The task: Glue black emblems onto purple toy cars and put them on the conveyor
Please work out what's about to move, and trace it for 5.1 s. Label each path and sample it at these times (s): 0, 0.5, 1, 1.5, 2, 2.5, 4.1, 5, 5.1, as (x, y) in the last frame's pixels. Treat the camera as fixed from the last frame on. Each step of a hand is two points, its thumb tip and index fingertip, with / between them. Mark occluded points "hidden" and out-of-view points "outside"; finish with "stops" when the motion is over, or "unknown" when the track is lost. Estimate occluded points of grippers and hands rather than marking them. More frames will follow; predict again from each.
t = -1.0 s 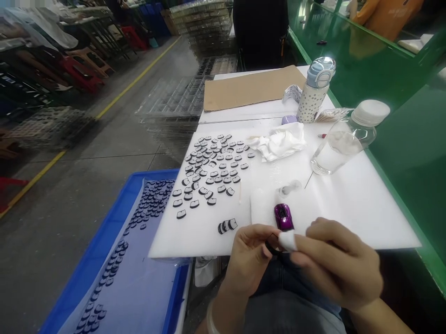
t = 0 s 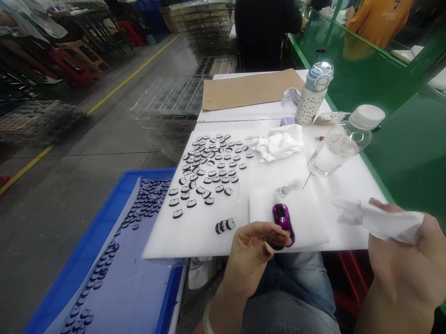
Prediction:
black emblem: (275, 242) (274, 243) (275, 244) (287, 235) (286, 234) (273, 236) (267, 233) (285, 231) (285, 232)
small white tissue: (382, 221) (351, 240) (302, 237) (311, 232) (320, 232) (439, 202) (373, 209) (307, 224) (305, 225)
left hand: (274, 249)/(278, 231) (273, 247)/(277, 231) (274, 247)/(280, 232) (283, 235)/(289, 227) (283, 236)/(288, 227) (273, 241)/(276, 229) (261, 234)/(270, 223) (278, 234)/(284, 227) (282, 234)/(286, 227)
right hand: (416, 218)/(399, 232) (330, 230)/(333, 239) (302, 238)/(292, 240) (304, 232)/(303, 232) (312, 227)/(310, 227) outside (360, 190)/(350, 195) (309, 228)/(304, 227) (305, 229)/(300, 227)

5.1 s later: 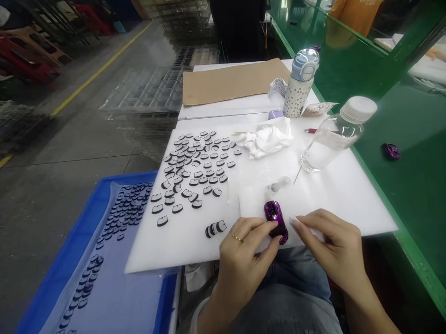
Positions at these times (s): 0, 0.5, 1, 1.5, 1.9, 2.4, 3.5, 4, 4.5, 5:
purple toy car: (276, 221) (276, 221) (276, 222) (276, 223) (277, 221) (422, 234) (413, 254) (413, 254) (413, 254) hidden
purple toy car: (392, 151) (392, 151) (392, 151) (392, 151) (392, 151) (392, 151) (271, 227) (273, 233) stops
small white tissue: (297, 222) (298, 232) (300, 231) (312, 220) (343, 193) stops
clear glue syringe: (279, 185) (279, 185) (279, 185) (279, 185) (279, 185) (279, 185) (281, 186) (296, 179) (335, 218) (331, 218)
left hand: (274, 232)/(278, 225) (268, 228)/(276, 219) (276, 236)/(277, 219) (276, 238)/(278, 219) (275, 235)/(260, 210) (283, 239)/(271, 218) (281, 247)/(270, 220) (289, 251)/(275, 221) stops
right hand: (297, 225)/(292, 223) (290, 228)/(289, 232) (295, 226)/(293, 231) (316, 221)/(310, 215) (271, 225)/(277, 203) (420, 209)/(436, 212) (276, 198)/(272, 188) (270, 196)/(261, 195) (377, 215)/(342, 243) (373, 217)/(335, 243)

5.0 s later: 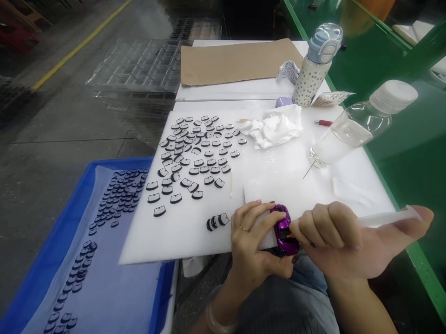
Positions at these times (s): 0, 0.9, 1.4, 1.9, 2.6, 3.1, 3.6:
clear glue syringe: (362, 223) (369, 238) (386, 277) (380, 280) (370, 312) (336, 234) (312, 180)
left hand: (303, 251)/(283, 216) (303, 252)/(283, 217) (302, 245)/(284, 216) (300, 242)/(284, 215) (299, 238)/(284, 216) (294, 236)/(285, 217) (298, 243)/(284, 217)
right hand: (424, 226)/(357, 247) (364, 242)/(350, 261) (403, 266)/(365, 288) (379, 269)/(355, 292) (388, 314)/(357, 315) (322, 320)/outside (332, 183)/(283, 197)

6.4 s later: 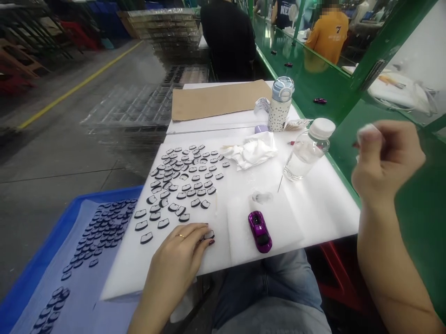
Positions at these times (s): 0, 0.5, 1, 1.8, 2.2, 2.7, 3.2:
black emblem: (208, 235) (217, 242) (241, 244) (246, 250) (248, 251) (261, 240) (261, 236)
small white tissue: (368, 137) (374, 141) (342, 124) (262, 250) (268, 254) (279, 231) (278, 234)
clear plastic bottle with white cap: (307, 151) (333, 153) (326, 143) (314, 150) stops
left hand: (209, 236)/(211, 232) (215, 245)/(216, 233) (233, 246)/(245, 234) (245, 255)/(248, 241) (245, 253)/(252, 240) (258, 245)/(263, 236) (255, 238)/(261, 227)
right hand: (369, 130)/(361, 138) (369, 131)/(365, 135) (340, 128)/(352, 119) (265, 254)/(254, 251) (272, 254)/(262, 253) (275, 231)/(272, 229) (273, 234)/(271, 233)

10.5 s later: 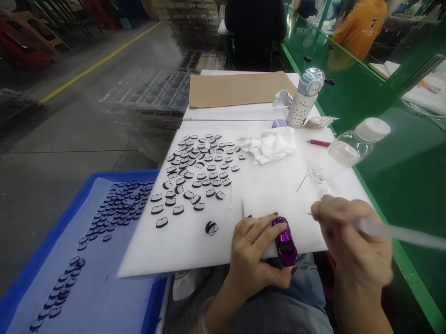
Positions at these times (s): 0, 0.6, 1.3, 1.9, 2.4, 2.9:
clear glue syringe: (369, 226) (364, 239) (358, 249) (360, 257) (361, 282) hidden
left hand: (294, 260)/(285, 227) (298, 262)/(284, 227) (301, 265)/(284, 226) (302, 264)/(284, 226) (302, 263)/(284, 226) (303, 260)/(284, 226)

